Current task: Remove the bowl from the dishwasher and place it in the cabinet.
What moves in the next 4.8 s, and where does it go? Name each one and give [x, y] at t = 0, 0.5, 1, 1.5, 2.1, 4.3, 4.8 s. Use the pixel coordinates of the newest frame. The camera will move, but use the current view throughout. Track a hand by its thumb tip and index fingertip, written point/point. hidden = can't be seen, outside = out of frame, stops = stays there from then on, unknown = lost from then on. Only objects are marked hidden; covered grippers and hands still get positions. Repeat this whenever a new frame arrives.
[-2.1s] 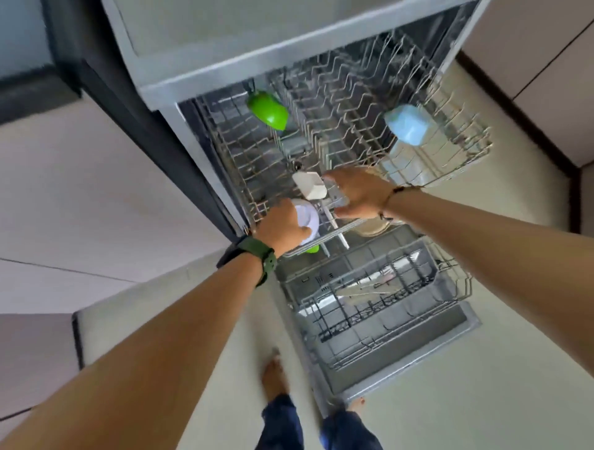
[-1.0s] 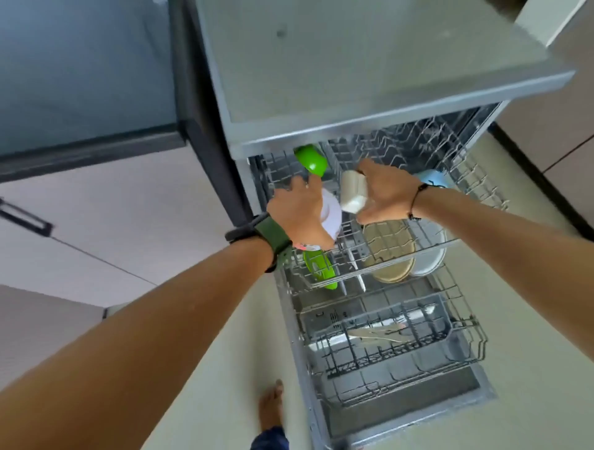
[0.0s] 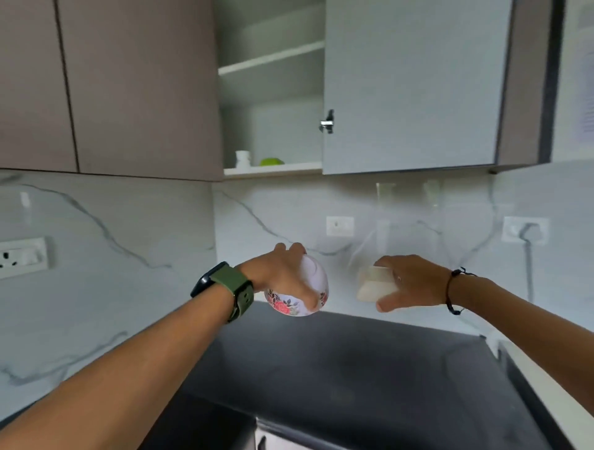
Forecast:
white floral bowl: [299, 287] [269, 211] [257, 163] [258, 156] [263, 149] [235, 57] [236, 62]
small cream square bowl: [376, 284] [310, 198] [291, 153] [305, 158] stops
left hand: [320, 304]/[308, 258] [284, 218]/[275, 200] [268, 170]/[264, 157] [267, 164]/[265, 151] [271, 153]/[265, 149] [226, 69]/[231, 71] [222, 80]/[228, 80]
right hand: [374, 307]/[372, 272] [304, 210]/[311, 196] [288, 161]/[296, 157] [303, 163]/[307, 161] [281, 152]/[283, 139] unknown

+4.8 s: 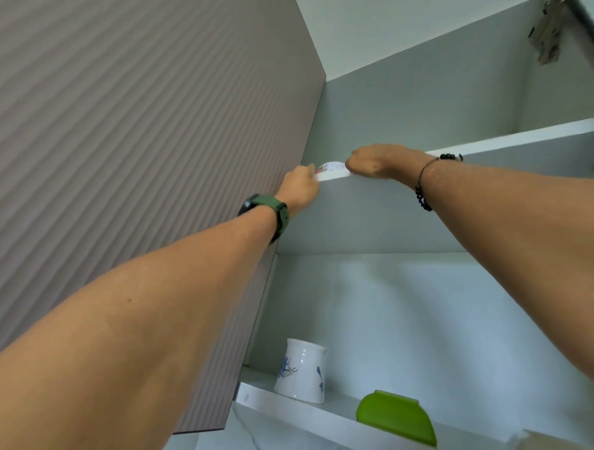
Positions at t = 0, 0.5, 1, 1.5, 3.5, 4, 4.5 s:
left hand: [302, 185]/[312, 191] [337, 202]/[355, 196] unknown
right hand: [352, 159]/[356, 164] [455, 202]/[455, 206] unknown

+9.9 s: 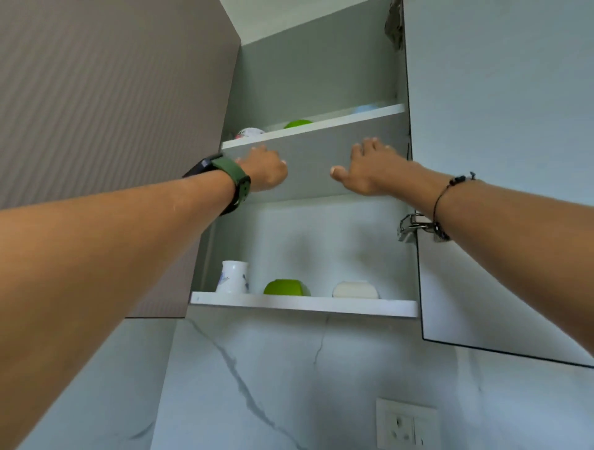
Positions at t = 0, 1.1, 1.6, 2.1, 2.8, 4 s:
cabinet door: [510, 148] [510, 148] outside hidden [263, 71] [315, 196]
left hand: [276, 158]/[267, 162] outside/[546, 22] unknown

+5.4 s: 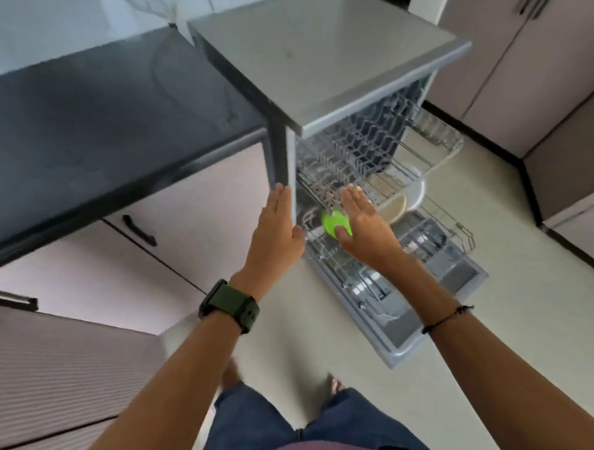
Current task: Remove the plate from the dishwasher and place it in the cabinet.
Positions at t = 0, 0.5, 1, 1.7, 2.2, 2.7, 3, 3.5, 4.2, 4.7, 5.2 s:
tan plate: [388, 200] [388, 200] [388, 200] [388, 200] [388, 200] [384, 193] [382, 194] [400, 198] [426, 253] [426, 266] [405, 269]
off-white speckled plate: [408, 186] [408, 186] [408, 186] [408, 186] [408, 186] [409, 183] [403, 187] [426, 190] [440, 223] [433, 237] [407, 253]
left hand: [296, 221]/[287, 180] [384, 242]/[378, 213] [423, 232]/[412, 213] [470, 235]/[451, 219] [438, 205]/[419, 197] [410, 188]/[397, 188] [405, 195]/[393, 192] [416, 210]/[403, 191] [417, 240]/[419, 236] [418, 249]/[415, 249] [408, 273]/[399, 266]
right hand: [340, 223]/[345, 183] [422, 254]/[424, 227] [453, 228]/[449, 209] [484, 216]/[473, 201] [445, 199]/[443, 186] [411, 188]/[414, 188] [411, 193]/[409, 190] [435, 197]/[432, 194] [459, 227]/[444, 227] [456, 259]/[434, 253] [383, 220]/[378, 210]

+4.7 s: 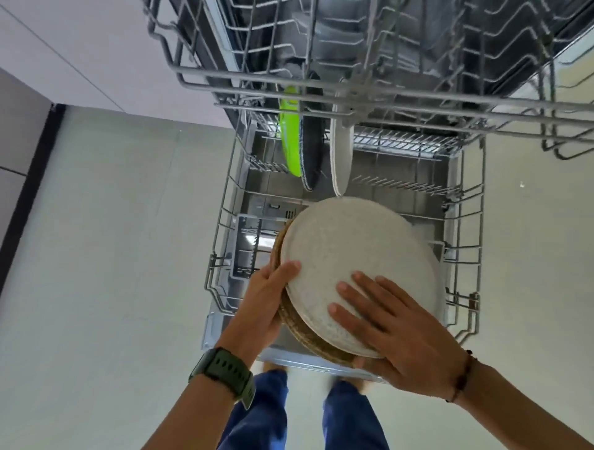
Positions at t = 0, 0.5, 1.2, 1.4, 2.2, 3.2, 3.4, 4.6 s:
tan plate: [311, 302] [291, 275] [280, 287] [279, 285] [246, 291] [242, 248] [227, 259] [204, 285]
off-white speckled plate: [362, 274] [304, 255] [287, 273] [291, 270] [280, 243] [312, 251] [295, 265] [267, 284]
off-white speckled plate: [342, 144] [342, 144] [343, 150] [332, 178] [335, 270] [324, 261] [305, 274] [274, 292]
dark speckled plate: [313, 137] [313, 137] [313, 137] [313, 137] [313, 137] [313, 137] [313, 137] [293, 194]
left hand: [304, 265]/[309, 261] [260, 283]/[264, 258] [238, 304]/[242, 284] [241, 300]/[246, 279] [254, 298]/[257, 279] [262, 303]/[267, 271] [249, 313]/[255, 277] [225, 330]/[230, 294]
right hand: [346, 349]/[331, 299] [331, 170]/[352, 150] [341, 169]/[340, 166] [344, 203]/[333, 167] [347, 356]/[327, 307] [376, 243]/[358, 229] [367, 187]/[357, 206] [315, 235]/[318, 231]

